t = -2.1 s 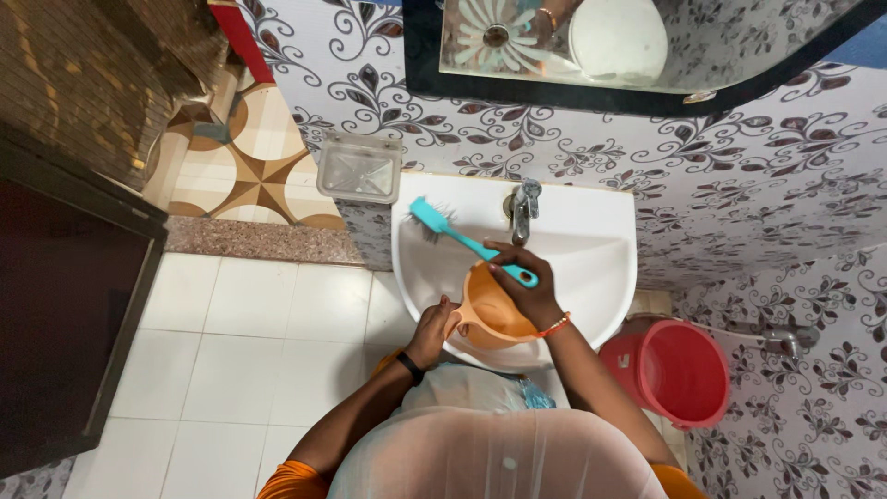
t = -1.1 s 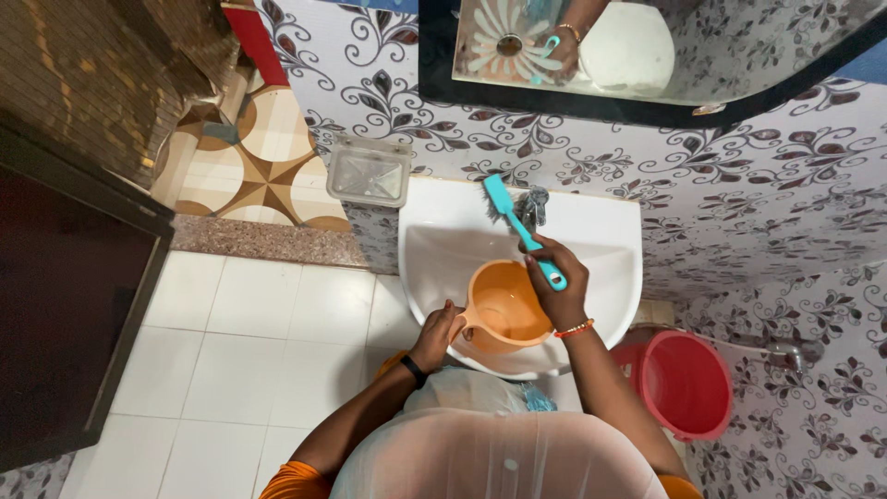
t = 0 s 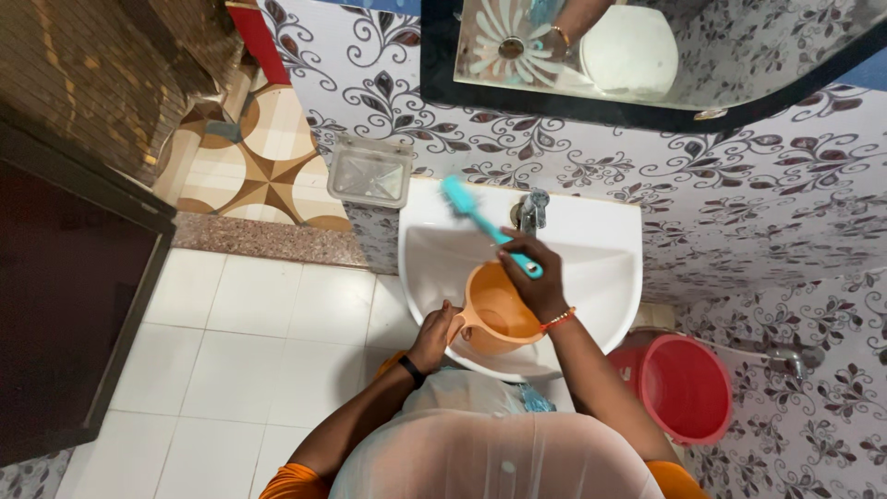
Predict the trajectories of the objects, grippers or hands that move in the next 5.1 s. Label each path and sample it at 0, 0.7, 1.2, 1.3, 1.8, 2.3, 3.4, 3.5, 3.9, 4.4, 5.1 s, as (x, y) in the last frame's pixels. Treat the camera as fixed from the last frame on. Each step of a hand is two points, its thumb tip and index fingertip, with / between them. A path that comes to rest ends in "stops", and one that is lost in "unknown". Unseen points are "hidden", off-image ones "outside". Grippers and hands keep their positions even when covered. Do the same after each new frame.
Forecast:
turquoise scrub brush: (492, 230) (509, 273) (564, 325) (549, 327) (530, 320) (571, 318) (516, 271) (519, 276) (494, 268) stops
orange plastic mug: (502, 306) (503, 307) (510, 307) (511, 309) (510, 307) (513, 309) (509, 309) (511, 309) (508, 313) (509, 311) (517, 324)
left hand: (445, 300)/(468, 330) (446, 302)/(467, 333) (448, 302)/(470, 334) (448, 303)/(471, 335) (451, 304)/(471, 337) (453, 306)/(472, 337) (454, 304)/(475, 318) (455, 307)/(475, 323) (454, 306)/(467, 331) (452, 306)/(471, 320) (460, 311)/(466, 339)
right hand: (499, 256)/(502, 251) (524, 294)/(525, 286) (585, 327)/(581, 324) (561, 330)/(561, 325) (536, 327)/(540, 321) (577, 331)/(581, 320) (533, 296)/(537, 291) (537, 301)/(540, 296) (517, 297)/(511, 288) (523, 295)/(513, 282) (509, 283)/(502, 276)

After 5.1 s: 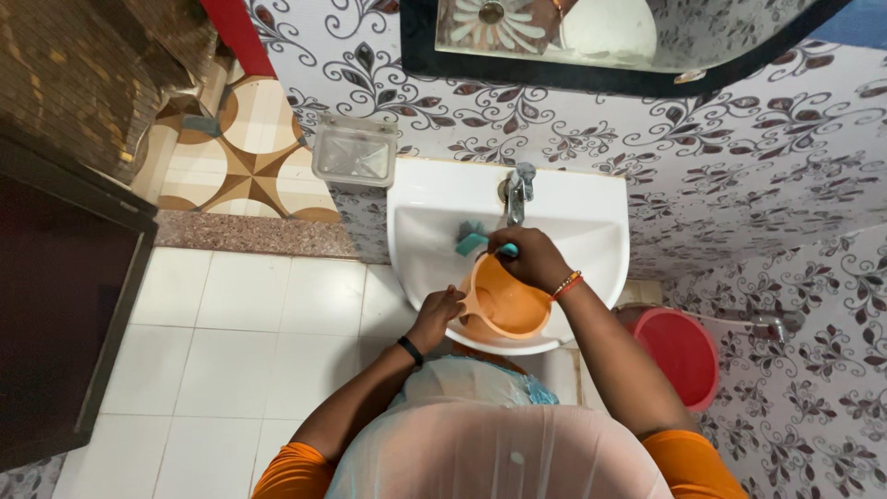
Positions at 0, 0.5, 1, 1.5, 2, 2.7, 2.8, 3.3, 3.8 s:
turquoise scrub brush: (488, 243) (514, 241) (564, 255) (597, 256) (561, 264) (581, 255) (580, 248) (580, 250) (561, 258)
orange plastic mug: (509, 295) (509, 292) (511, 293) (511, 294) (513, 291) (511, 284) (511, 285) (509, 280) (511, 278)
right hand: (499, 254)/(492, 247) (522, 253)/(520, 241) (569, 262)/(569, 257) (605, 266)/(609, 260) (562, 270)/(566, 263) (592, 263)/(598, 258) (594, 260)/(599, 253) (594, 256)/(601, 249) (563, 262)/(568, 258)

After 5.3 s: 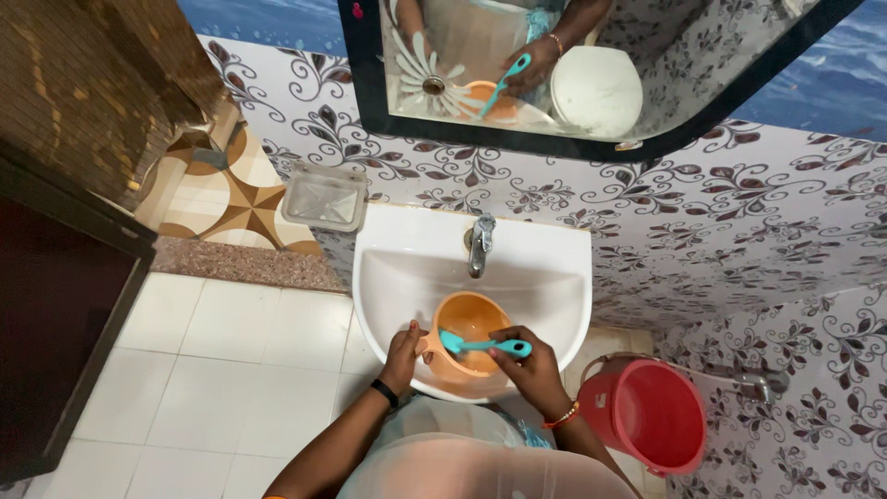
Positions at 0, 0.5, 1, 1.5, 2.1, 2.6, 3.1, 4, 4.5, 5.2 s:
turquoise scrub brush: (485, 345) (577, 312) (509, 369) (506, 364) (494, 362) (497, 355) (502, 347) (535, 322) (526, 324) (506, 349)
orange plastic mug: (468, 334) (465, 332) (454, 319) (443, 310) stops
left hand: (414, 323)/(433, 349) (411, 325)/(429, 344) (393, 317)/(415, 338) (384, 313)/(404, 340) (382, 310)/(413, 329) (384, 310)/(413, 329) (385, 310)/(414, 332) (385, 312)/(410, 330) (386, 313)/(413, 332) (386, 312)/(400, 341)
right hand: (492, 351)/(495, 338) (591, 325)/(602, 318) (522, 354)/(526, 355) (512, 357)/(520, 357) (515, 354)/(516, 355) (510, 347)/(516, 349) (512, 345)/(512, 342) (529, 339)/(535, 337) (518, 346)/(525, 342) (514, 347)/(517, 345)

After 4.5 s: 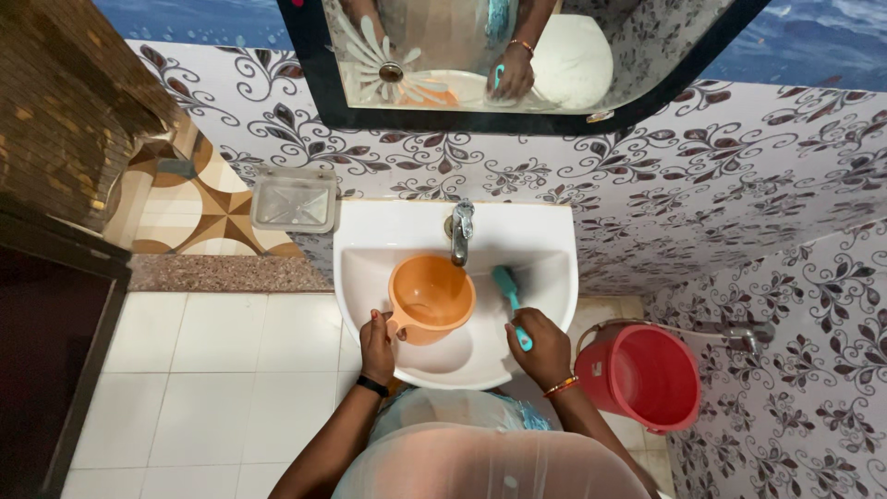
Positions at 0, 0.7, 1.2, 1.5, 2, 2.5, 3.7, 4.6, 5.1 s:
turquoise scrub brush: (514, 306) (497, 334) (500, 318) (500, 314) (514, 319) (519, 325) (500, 341) (527, 326) (525, 332)
left hand: (373, 312)/(402, 327) (372, 311)/(390, 338) (373, 311)/(392, 338) (377, 310)/(400, 334) (379, 312)/(396, 340) (377, 312)/(389, 343) (369, 315)/(380, 344) stops
right hand: (509, 329)/(515, 324) (505, 331)/(508, 328) (498, 328)/(505, 323) (497, 333)/(503, 326) (504, 344)/(511, 339) (510, 349)/(519, 342) (499, 358)/(506, 351) (516, 350)/(527, 342) (512, 355)/(525, 348)

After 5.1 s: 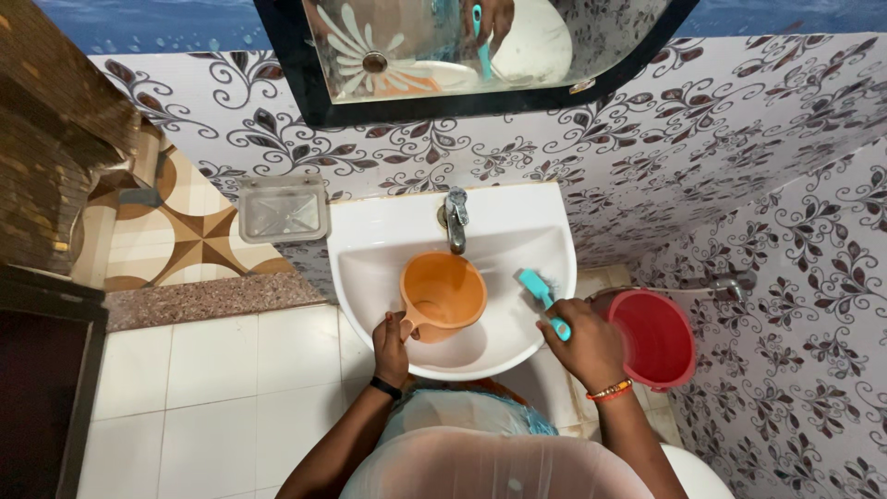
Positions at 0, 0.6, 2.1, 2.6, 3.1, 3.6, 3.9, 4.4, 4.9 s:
turquoise scrub brush: (547, 304) (517, 312) (574, 270) (535, 268) (516, 250) (549, 237) (526, 239) (522, 240) (516, 246)
right hand: (539, 328)/(549, 320) (514, 327)/(523, 319) (577, 300)/(585, 295) (552, 295)/(556, 291) (529, 283)/(534, 274) (550, 266)/(558, 259) (539, 267)/(546, 258) (529, 270)/(536, 261) (525, 279)/(530, 270)

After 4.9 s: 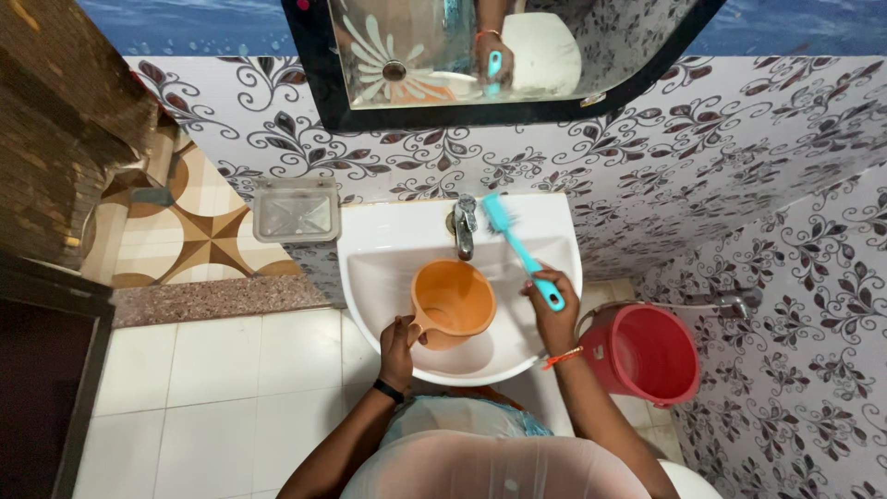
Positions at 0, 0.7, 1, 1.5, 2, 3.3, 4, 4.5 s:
turquoise scrub brush: (523, 254) (511, 250) (559, 242) (526, 248) (507, 256) (517, 267) (516, 270) (524, 253)
right hand: (531, 286)/(536, 278) (518, 289)/(524, 278) (556, 277)/(562, 267) (530, 279)/(537, 271) (512, 287)/(518, 279) (521, 295)/(529, 287) (519, 303)/(526, 278) (530, 285)/(537, 273)

